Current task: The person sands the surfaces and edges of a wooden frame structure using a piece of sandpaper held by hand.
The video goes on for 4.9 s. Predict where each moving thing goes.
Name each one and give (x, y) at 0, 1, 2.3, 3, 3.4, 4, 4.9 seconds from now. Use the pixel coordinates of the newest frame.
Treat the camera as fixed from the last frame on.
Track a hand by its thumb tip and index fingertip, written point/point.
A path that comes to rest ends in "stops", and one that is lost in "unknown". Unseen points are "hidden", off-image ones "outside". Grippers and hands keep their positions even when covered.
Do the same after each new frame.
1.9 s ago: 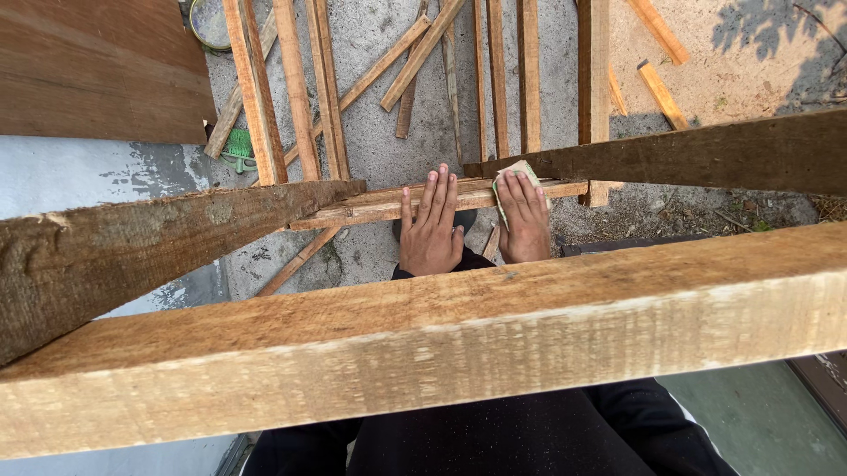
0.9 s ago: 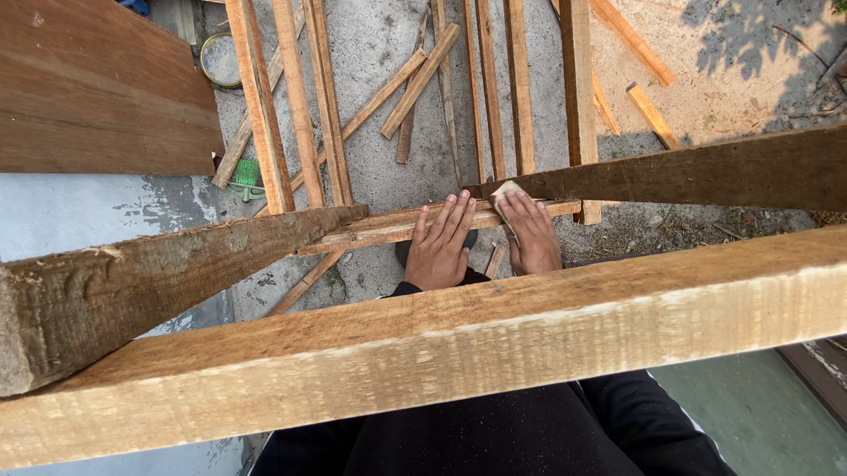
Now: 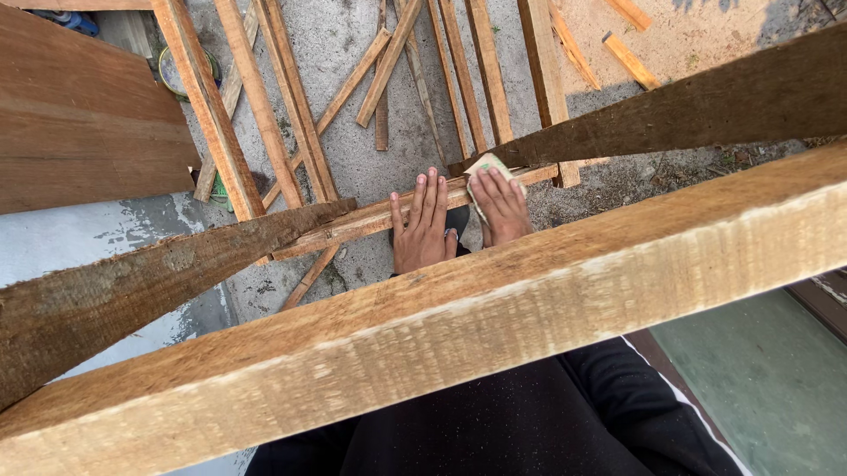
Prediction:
folded piece of sandpaper: (491, 171) hidden (531, 170) hidden hidden (517, 210) (536, 161)
left hand: (457, 230)/(442, 180) (467, 223)/(438, 181) (480, 247)/(468, 215) (475, 236)/(466, 211) (477, 237)/(469, 212) (469, 232)/(463, 207) (464, 225)/(444, 175)
right hand: (480, 214)/(472, 182) (496, 216)/(500, 195) (562, 196)/(542, 179) (564, 186)/(530, 174) (492, 215)/(508, 183) (528, 191)/(519, 202) (534, 162)/(524, 143)

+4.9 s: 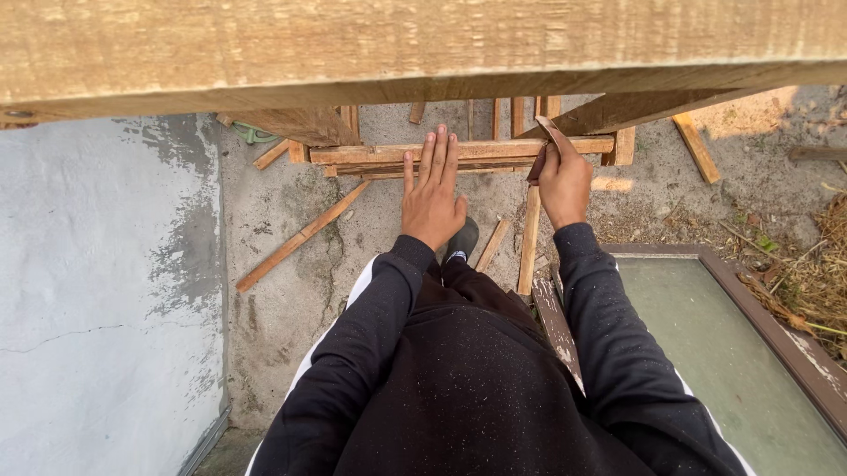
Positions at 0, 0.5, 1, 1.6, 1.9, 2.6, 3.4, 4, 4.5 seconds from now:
folded piece of sandpaper: (549, 141) (537, 144) (546, 145) (490, 151) (533, 145) (513, 142) (544, 145) (558, 147) (538, 160)
left hand: (459, 195)/(451, 135) (458, 201)/(459, 140) (454, 201)/(460, 141) (454, 204)/(462, 142) (455, 204)/(458, 140) (456, 197)/(455, 137) (469, 199)/(462, 137) (467, 203)/(465, 140) (479, 204)/(474, 146)
right hand: (547, 142)/(540, 120) (536, 148)/(531, 131) (542, 156)/(537, 138) (498, 156)/(494, 139) (539, 152)/(536, 132) (522, 146)/(517, 128) (544, 164)/(540, 138) (559, 159)/(558, 145) (539, 159)/(531, 143)

